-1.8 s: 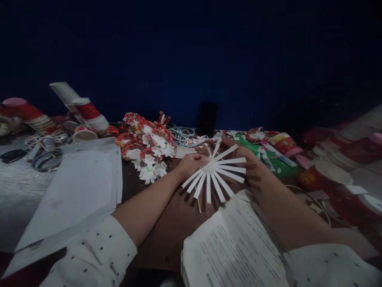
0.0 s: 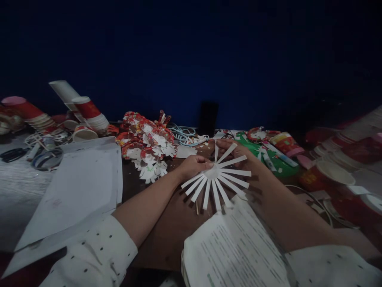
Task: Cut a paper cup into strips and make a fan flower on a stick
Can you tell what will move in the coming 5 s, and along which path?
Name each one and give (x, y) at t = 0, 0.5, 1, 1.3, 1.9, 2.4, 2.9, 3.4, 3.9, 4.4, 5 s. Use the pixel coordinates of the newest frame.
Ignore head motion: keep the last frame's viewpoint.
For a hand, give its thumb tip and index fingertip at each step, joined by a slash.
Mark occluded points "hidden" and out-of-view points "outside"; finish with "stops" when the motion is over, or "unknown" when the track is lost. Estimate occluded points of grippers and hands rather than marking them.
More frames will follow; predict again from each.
white paper cup cut into a fan of strips: (213, 171) (212, 170) (213, 170) (213, 170) (213, 168) (193, 139) (193, 139) (194, 140) (198, 143) stops
left hand: (215, 165)/(212, 165) (214, 163)/(210, 164) (215, 164)/(211, 164) (214, 163)/(210, 164) (213, 161)/(210, 162) (197, 145)/(195, 143) (195, 144)/(194, 144) (197, 144)/(194, 148) (203, 148)/(199, 150) stops

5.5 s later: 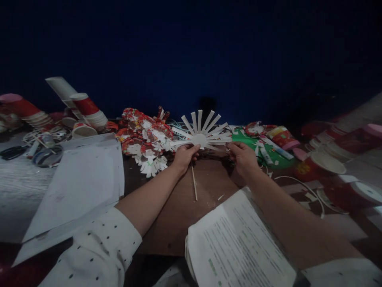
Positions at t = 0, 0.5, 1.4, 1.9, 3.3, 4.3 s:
white paper cup cut into a fan of strips: (200, 140) (194, 135) (194, 136) (195, 138) (205, 128) (208, 133)
black-handled scissors: (250, 161) (250, 161) (246, 163) (244, 163) (216, 146) (216, 153)
left hand: (202, 145)/(199, 146) (195, 141)/(193, 143) (196, 141)/(195, 145) (195, 142)/(193, 145) (203, 130)/(202, 133) (203, 132)/(205, 134)
right hand: (227, 144)/(230, 145) (204, 167)/(201, 169) unknown

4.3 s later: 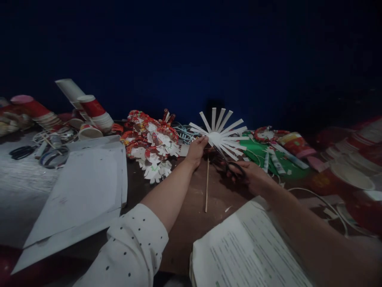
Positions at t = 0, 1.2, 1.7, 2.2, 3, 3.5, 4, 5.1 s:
left hand: (210, 137)/(212, 139) (208, 137)/(209, 139) (206, 134)/(205, 138) (209, 137)/(208, 140) (215, 142)/(213, 143) (216, 143)/(215, 143) (216, 144)/(214, 144) (220, 145)/(214, 144)
right hand: (228, 166)/(222, 165) (228, 168)/(223, 166) (229, 174)/(224, 165) (230, 164)/(228, 152) (230, 167)/(225, 158) (225, 166)/(223, 158) (228, 166)/(223, 160) (229, 168)/(223, 161)

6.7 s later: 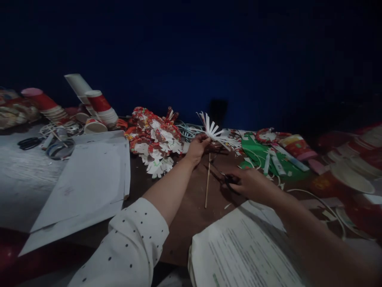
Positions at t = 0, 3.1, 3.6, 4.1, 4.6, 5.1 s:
left hand: (214, 138)/(209, 137) (215, 140)/(213, 139) (218, 144)/(215, 141) (219, 142)/(215, 144) stops
right hand: (229, 181)/(223, 175) (218, 142)/(220, 143) unknown

